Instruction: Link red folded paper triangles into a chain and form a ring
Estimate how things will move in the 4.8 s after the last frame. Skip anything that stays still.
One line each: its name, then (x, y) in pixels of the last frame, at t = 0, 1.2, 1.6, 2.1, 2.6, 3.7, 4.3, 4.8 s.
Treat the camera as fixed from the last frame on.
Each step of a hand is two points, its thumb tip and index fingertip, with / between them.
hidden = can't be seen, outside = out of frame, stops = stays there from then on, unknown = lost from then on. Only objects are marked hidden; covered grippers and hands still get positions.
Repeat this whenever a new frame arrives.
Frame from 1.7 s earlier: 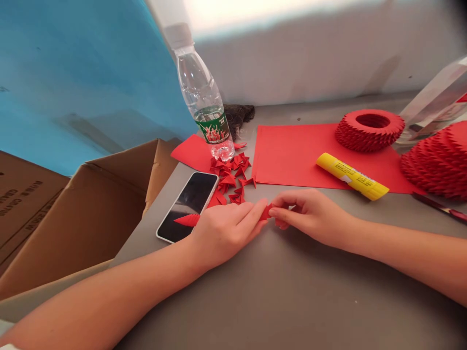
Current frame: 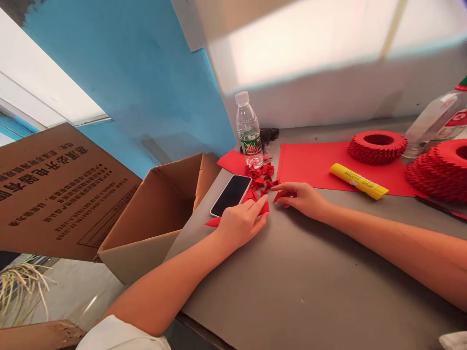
red folded paper triangle: (278, 195) (273, 201) (271, 202) (271, 202) (272, 202) (273, 205) (271, 204) (270, 211)
right hand: (278, 200)/(272, 192) (277, 200)/(275, 199) (275, 202)/(274, 202) (276, 203)/(275, 203) (275, 203)/(274, 203) (275, 205)/(278, 208) (274, 202)/(273, 207) (271, 211)/(275, 216)

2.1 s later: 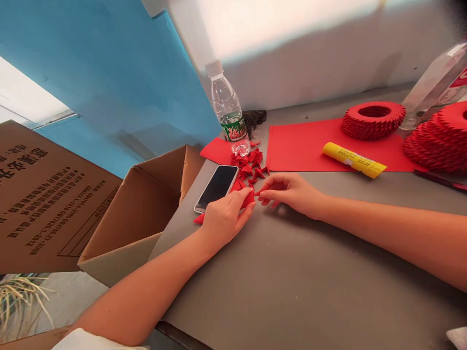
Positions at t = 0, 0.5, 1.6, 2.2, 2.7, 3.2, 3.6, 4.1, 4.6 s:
red folded paper triangle: (258, 193) (258, 194) (260, 196) (258, 195) (258, 203) hidden hidden hidden hidden
red folded paper triangle: hidden hidden hidden hidden hidden hidden (252, 182) (261, 190) (259, 185)
left hand: (252, 204)/(251, 190) (251, 205)/(251, 191) (253, 209)/(255, 193) (253, 206)/(253, 192) (257, 212)/(257, 197) (252, 207)/(252, 200) (248, 202)/(247, 189) stops
right hand: (263, 194)/(263, 194) (262, 194)/(262, 194) (262, 197)/(267, 200) (261, 193)/(262, 198) (259, 203)/(265, 209) (261, 190)/(254, 191) (259, 197)/(247, 195) (262, 194)/(256, 192) (262, 186)/(256, 182)

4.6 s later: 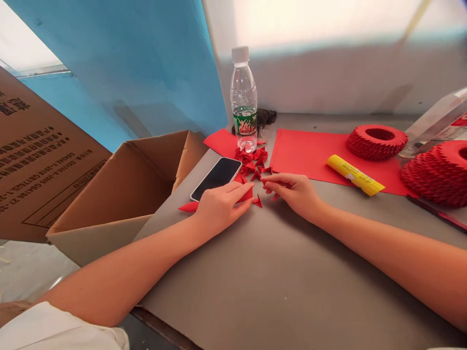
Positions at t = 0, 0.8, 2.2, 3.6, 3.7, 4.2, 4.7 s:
red folded paper triangle: (265, 183) (260, 195) (260, 197) (260, 201) (260, 201) hidden hidden
left hand: (251, 198)/(253, 186) (253, 202)/(257, 189) (255, 205)/(260, 192) (257, 209)/(259, 195) (257, 209)/(260, 195) (249, 198)/(252, 188) (248, 195)/(251, 185)
right hand: (268, 184)/(261, 179) (264, 195)/(259, 196) (263, 196)/(261, 199) (261, 198)/(266, 206) (261, 199)/(267, 207) (268, 189)/(262, 189) (257, 209)/(248, 204)

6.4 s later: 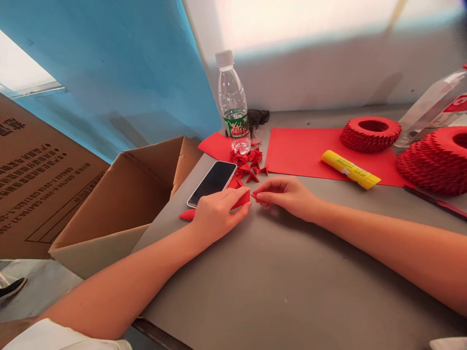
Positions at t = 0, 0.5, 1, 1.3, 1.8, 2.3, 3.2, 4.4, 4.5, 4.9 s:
red folded paper triangle: (255, 195) (256, 196) (258, 198) (258, 198) (258, 198) (256, 199) (258, 199) (261, 211) (260, 211) (263, 206)
left hand: (247, 203)/(249, 191) (248, 204)/(251, 192) (248, 207)/(253, 194) (250, 207)/(254, 193) (250, 206)/(255, 193) (249, 208)/(255, 193) (246, 208)/(250, 195) (250, 215)/(249, 206) (250, 215)/(251, 205) (248, 213)/(255, 202)
right hand: (260, 197)/(254, 195) (258, 195)/(256, 198) (257, 197)/(259, 199) (258, 198)/(258, 201) (258, 197)/(258, 201) (260, 202)/(258, 205) (267, 201)/(263, 203) (271, 212)/(270, 217) (270, 213)/(268, 216) (262, 212)/(260, 211)

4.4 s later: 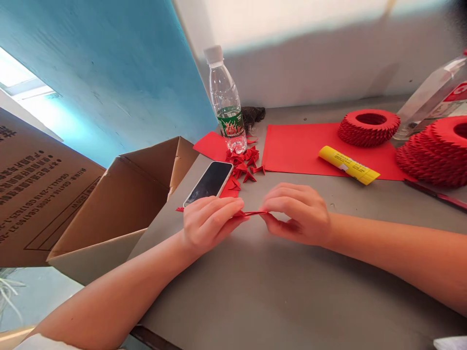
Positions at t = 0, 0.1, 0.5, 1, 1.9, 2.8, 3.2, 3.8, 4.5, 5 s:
red folded paper triangle: (255, 213) (254, 213) (257, 207) (258, 206) (259, 205) (252, 200) (251, 202) hidden hidden hidden
red folded paper triangle: hidden hidden hidden hidden hidden hidden hidden (248, 171) (254, 194) (259, 193)
left hand: (245, 217)/(243, 208) (245, 217)/(245, 207) (244, 214)/(250, 203) (245, 215)/(248, 201) (245, 216)/(248, 203) (246, 211)/(253, 195) (246, 211)/(253, 196) (245, 212)/(251, 199) (243, 210)/(253, 190) (244, 208)/(248, 190)
right hand: (266, 214)/(264, 220) (265, 215)/(262, 218) (257, 213)/(255, 213) (260, 209)/(260, 211) (260, 206)/(260, 210) (257, 197)/(256, 204) (253, 200)/(254, 208) (256, 186)/(246, 177) (263, 198)/(246, 191) (267, 192)/(256, 196)

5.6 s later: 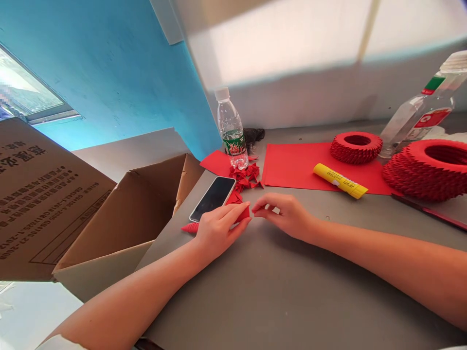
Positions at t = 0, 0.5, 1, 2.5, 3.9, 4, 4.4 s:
right hand: (257, 212)/(253, 212) (257, 212)/(254, 213) (257, 215)/(254, 217) (261, 196)/(259, 196) (267, 197)/(259, 200) (262, 203)/(255, 202) (259, 206)/(252, 196)

